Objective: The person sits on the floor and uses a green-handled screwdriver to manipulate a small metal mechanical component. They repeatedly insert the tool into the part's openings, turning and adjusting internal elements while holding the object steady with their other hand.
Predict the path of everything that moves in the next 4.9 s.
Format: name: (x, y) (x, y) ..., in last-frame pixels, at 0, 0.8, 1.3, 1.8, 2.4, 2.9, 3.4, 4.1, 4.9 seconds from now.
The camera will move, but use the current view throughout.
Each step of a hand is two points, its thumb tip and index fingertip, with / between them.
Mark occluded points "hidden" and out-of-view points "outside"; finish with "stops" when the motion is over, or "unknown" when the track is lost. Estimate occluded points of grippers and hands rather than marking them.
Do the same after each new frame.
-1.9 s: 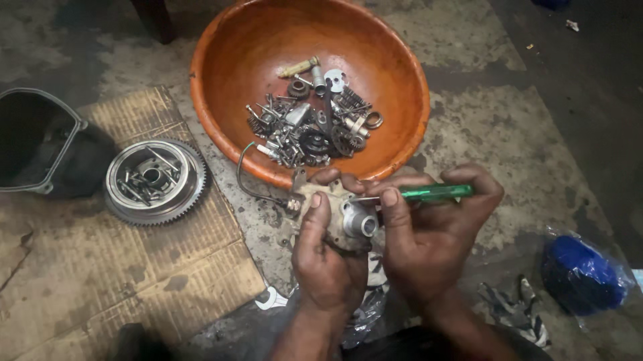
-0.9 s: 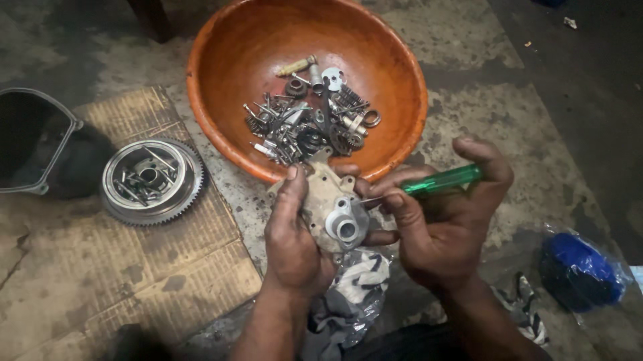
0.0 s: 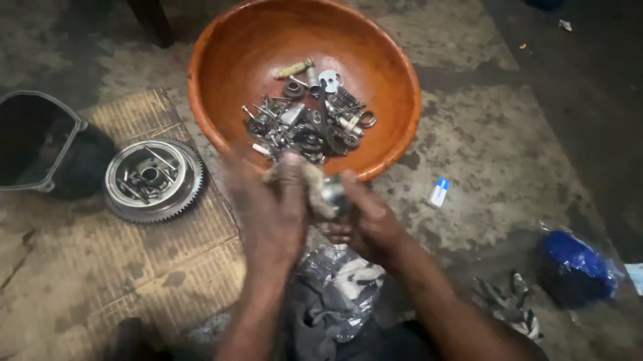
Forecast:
grimy metal pump housing with curved tube: (315, 191) (250, 259) (346, 146) (302, 176) (310, 184) (331, 205) (331, 209) (342, 212) (346, 208)
green-handled screwdriver: (355, 187) (284, 238) (375, 179) (417, 153) (400, 173) (388, 173) (392, 178) (400, 169) (394, 165)
left hand: (271, 139)/(278, 135) (467, 203)/(472, 166) (205, 161)/(248, 138) (245, 158)/(293, 125) (248, 164)/(299, 126) (286, 172)/(332, 145) (280, 167)/(346, 154) (293, 169)/(363, 161) (313, 170)/(367, 169)
right hand: (346, 186)/(323, 189) (266, 270)/(263, 238) (382, 146)/(354, 153) (423, 150)/(395, 135) (379, 180)/(393, 163) (390, 166)/(409, 142) (381, 179)/(410, 159) (388, 169)/(416, 134) (370, 163)/(403, 121)

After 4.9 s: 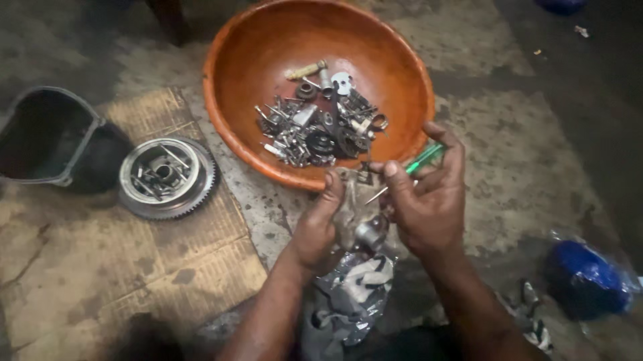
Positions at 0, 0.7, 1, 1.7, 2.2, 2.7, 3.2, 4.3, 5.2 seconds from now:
grimy metal pump housing with curved tube: (360, 211) (357, 211) (357, 210) (347, 202) (343, 201) (344, 207) (353, 211) (332, 190) (328, 189)
green-handled screwdriver: (409, 169) (404, 174) (405, 173) (395, 179) (376, 197) (396, 180) (404, 175) (392, 182) (367, 217)
left hand: (329, 172)/(382, 172) (328, 168)/(383, 175) (329, 164)/(381, 183) (314, 163)/(358, 159) (318, 159)/(358, 156) (320, 162)/(360, 159) (333, 160)/(364, 161) (286, 149)/(332, 145) (283, 151)/(327, 129)
right hand: (386, 167)/(419, 126) (382, 171)/(414, 131) (378, 180)/(412, 136) (375, 178)/(413, 166) (364, 191)/(398, 170) (380, 175)/(414, 156) (383, 173)/(418, 157) (377, 179)/(392, 175) (357, 220)/(349, 201)

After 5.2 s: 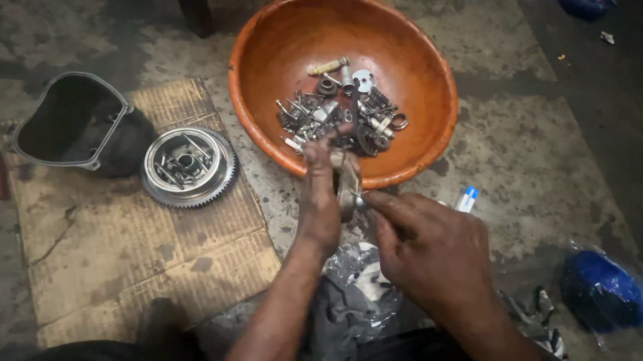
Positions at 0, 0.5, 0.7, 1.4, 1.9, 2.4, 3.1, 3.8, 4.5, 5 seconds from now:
grimy metal pump housing with curved tube: (348, 186) (347, 196) (332, 186) (339, 180) (344, 190) (360, 203) (350, 199) stops
green-handled screwdriver: (387, 216) (380, 207) (398, 232) (379, 229) (397, 208) (416, 188) (408, 195) (401, 193) stops
left hand: (307, 146)/(348, 126) (298, 155)/(341, 142) (274, 154)/(326, 139) (287, 156)/(336, 139) (302, 159)/(344, 149) (316, 147)/(381, 148) (308, 148)/(373, 154) stops
right hand: (376, 218)/(368, 199) (374, 207)/(360, 187) (377, 220)/(362, 199) (363, 221)/(352, 203) (370, 211)/(357, 191) (410, 186)/(392, 169) (399, 196)/(378, 182) (398, 199)/(376, 185) (391, 198)/(375, 186) (397, 193)/(375, 182)

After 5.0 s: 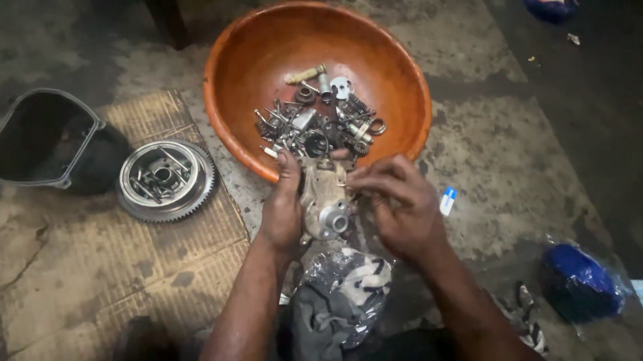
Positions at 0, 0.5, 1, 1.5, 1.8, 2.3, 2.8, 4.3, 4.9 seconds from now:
grimy metal pump housing with curved tube: (325, 202) (331, 203) (329, 204) (322, 197) (326, 200) (316, 196) (311, 195) (305, 185) (312, 187)
green-handled screwdriver: (380, 191) (382, 195) (385, 187) (375, 193) (373, 191) (357, 206) (349, 217) (341, 202) (352, 196)
left hand: (280, 152)/(348, 154) (297, 148)/(355, 162) (302, 148)/(351, 169) (294, 144)/(324, 140) (312, 148)/(335, 150) (294, 147)/(318, 158) (284, 146)/(309, 150) (274, 150)/(296, 154) (287, 147)/(306, 148)
right hand: (374, 191)/(352, 182) (386, 203)/(352, 201) (379, 203)/(352, 198) (383, 213)/(354, 194) (367, 193)/(350, 180) (349, 214)/(330, 207) (340, 225)/(321, 222) (333, 212)/(316, 209) (350, 208)/(328, 199)

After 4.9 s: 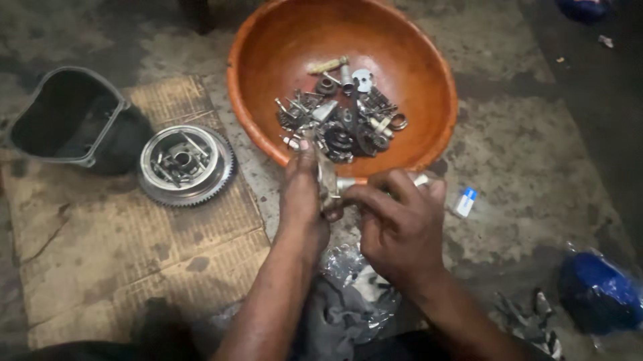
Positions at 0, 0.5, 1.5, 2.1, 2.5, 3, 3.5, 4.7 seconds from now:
grimy metal pump housing with curved tube: (329, 183) (335, 189) (344, 194) (347, 199) (347, 195) (342, 185) (338, 182) (351, 190)
green-handled screwdriver: (372, 195) (377, 194) (391, 188) (395, 173) (398, 186) (400, 190) (402, 195) hidden
left hand: (306, 143)/(325, 144) (315, 150)/(337, 153) (337, 148)/(354, 143) (340, 153)/(363, 149) (332, 146)/(361, 142) (319, 159)/(340, 110) (313, 149)/(344, 139) (337, 155)/(360, 147)
right hand: (368, 206)/(347, 196) (369, 205)/(352, 194) (380, 195)/(363, 186) (390, 181)/(373, 169) (387, 189)/(375, 182) (415, 174)/(410, 162) (393, 195)/(383, 181) (409, 185)/(390, 181)

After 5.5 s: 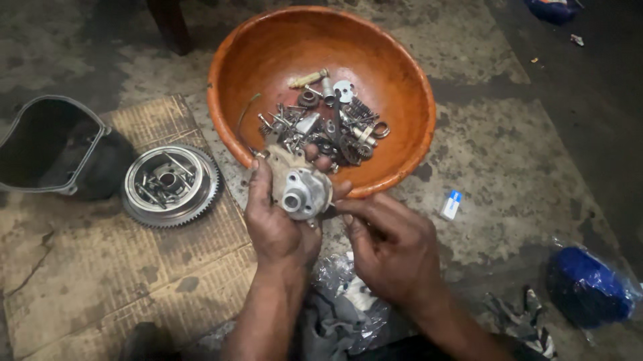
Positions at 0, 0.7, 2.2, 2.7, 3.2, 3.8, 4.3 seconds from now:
grimy metal pump housing with curved tube: (298, 186) (302, 184) (304, 195) (311, 189) (312, 188) (317, 190) (316, 192)
green-handled screwdriver: (371, 227) (364, 211) (361, 225) (381, 210) (378, 218) (379, 208) (379, 210)
left hand: (252, 165)/(287, 146) (250, 166)/(284, 143) (262, 176)/(289, 157) (283, 154)/(312, 151) (284, 158)/(313, 155) (288, 159)/(320, 162) (289, 159)/(317, 146)
right hand: (351, 221)/(343, 207) (346, 200)/(338, 185) (344, 210)/(336, 196) (361, 208)/(353, 199) (354, 205)/(348, 193) (357, 201)/(349, 190) (351, 203)/(346, 196)

